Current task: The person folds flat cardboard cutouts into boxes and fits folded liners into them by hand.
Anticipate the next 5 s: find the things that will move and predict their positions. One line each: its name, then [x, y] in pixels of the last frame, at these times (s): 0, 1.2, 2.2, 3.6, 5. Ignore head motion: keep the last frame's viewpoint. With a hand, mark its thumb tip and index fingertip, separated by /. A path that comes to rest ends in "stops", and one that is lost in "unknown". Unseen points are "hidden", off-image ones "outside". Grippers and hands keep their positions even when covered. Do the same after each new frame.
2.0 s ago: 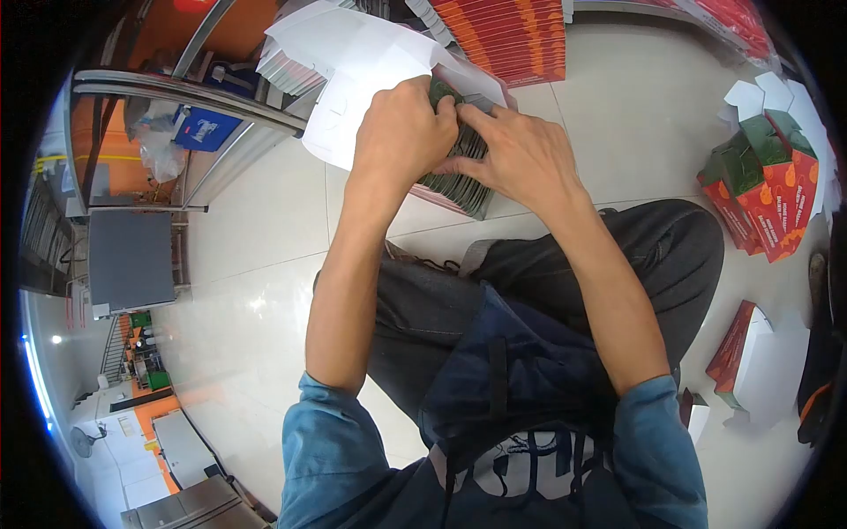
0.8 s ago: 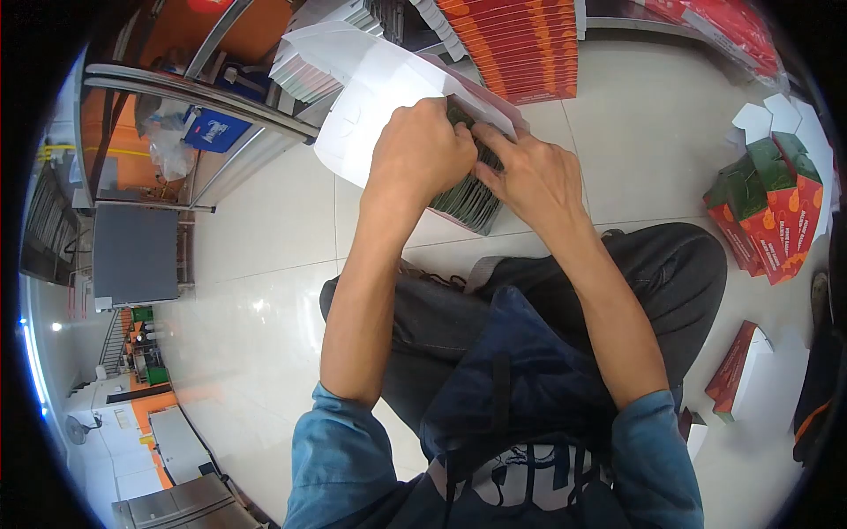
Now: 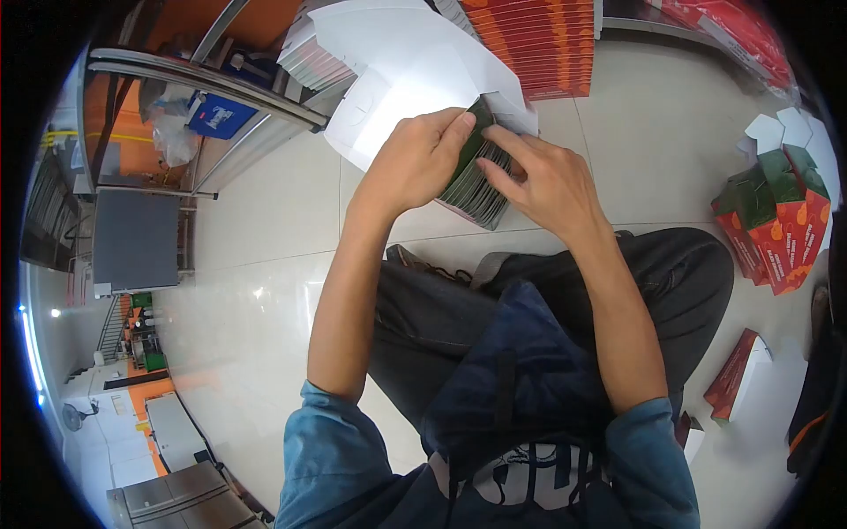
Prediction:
stack of nested red and green boxes: [457, 165] [457, 206] [478, 189] [392, 272] [392, 272]
red and green cardboard box: [757, 381] [757, 381] [755, 393] hidden [322, 205]
left hand: [469, 117]/[465, 136] [350, 130]/[356, 119] [359, 174]/[358, 153] [707, 356]/[726, 342] [344, 179]/[344, 166]
right hand: [487, 168]/[495, 139] [529, 117]/[534, 111] [740, 380]/[757, 376] unknown

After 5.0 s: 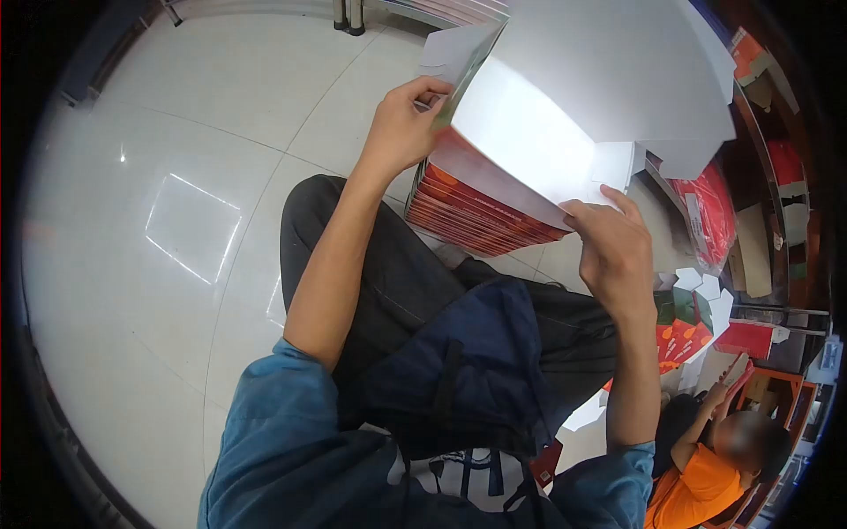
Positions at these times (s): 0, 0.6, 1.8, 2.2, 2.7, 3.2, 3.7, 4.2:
red and green cardboard box: [543, 139] [533, 155] [534, 134] [529, 133] [512, 147] [521, 142] [518, 157] [497, 150]
left hand: [450, 104]/[451, 92] [449, 122]/[457, 99] [438, 118]/[449, 95] [439, 118]/[443, 103] [442, 116]/[439, 111] [435, 109]/[436, 101] [606, 168]/[567, 160] [596, 167]/[565, 164]
right hand: [588, 228]/[568, 205] [529, 197]/[539, 158] [492, 169]/[511, 151] [490, 145]/[511, 138] [462, 92]/[474, 125] [625, 122]/[617, 137] [570, 194]/[570, 183] [573, 182]/[570, 182]

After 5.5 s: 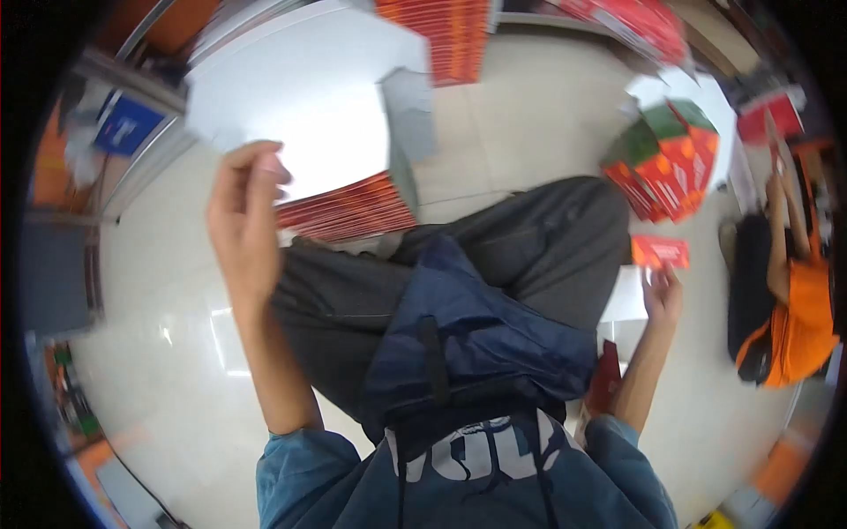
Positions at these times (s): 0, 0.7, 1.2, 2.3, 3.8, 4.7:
red and green cardboard box: [648, 268] [736, 281] [200, 92] [275, 153] [304, 168] [311, 160]
left hand: [267, 159]/[277, 149] [681, 234]/[669, 192] [185, 192]/[175, 176] [244, 210]/[239, 177] [263, 203]/[258, 192] [253, 178]/[260, 171]
right hand: [670, 266]/[664, 259] [747, 337]/[743, 314] [325, 158]/[241, 123] [301, 178]/[274, 176] [231, 168]/[271, 158] [249, 171]/[279, 166]

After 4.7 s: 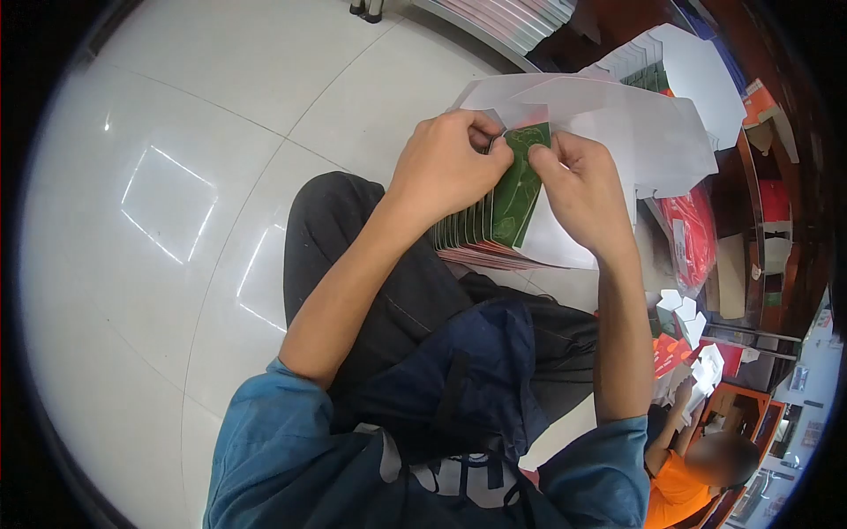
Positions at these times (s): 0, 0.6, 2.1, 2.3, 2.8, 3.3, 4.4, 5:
stack of nested red and green boxes: [479, 245] [512, 245] stops
red and green cardboard box: [562, 198] [549, 185] [595, 197] [595, 197] [595, 197] [595, 197] hidden hidden
red and green cardboard box: hidden hidden [553, 473] [611, 474] [620, 459] [675, 347] [585, 197] [579, 194]
left hand: [502, 142]/[492, 135] [506, 148]/[510, 124] [557, 343]/[591, 310] [639, 350]/[661, 326] [635, 446]/[663, 413] [637, 400]/[650, 301] [499, 212]/[513, 178] [500, 208]/[509, 186]
right hand: [537, 150]/[545, 174] [524, 164]/[532, 172] [521, 480]/[534, 475] [604, 499]/[608, 491] [607, 489]/[612, 476] [627, 411]/[663, 368] [620, 270]/[619, 259] [576, 253]/[575, 231]

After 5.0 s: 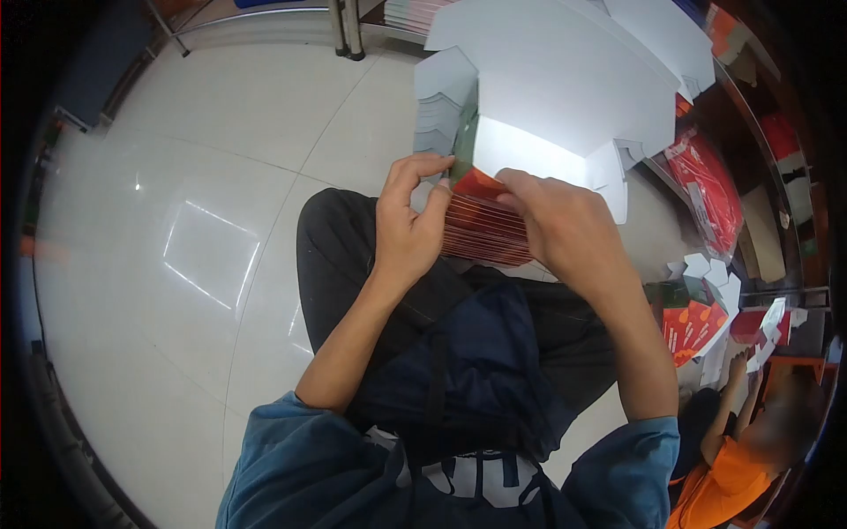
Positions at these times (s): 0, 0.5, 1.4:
right hand: [520, 205]/[509, 182] [510, 212]/[507, 190] [474, 192]/[471, 171]

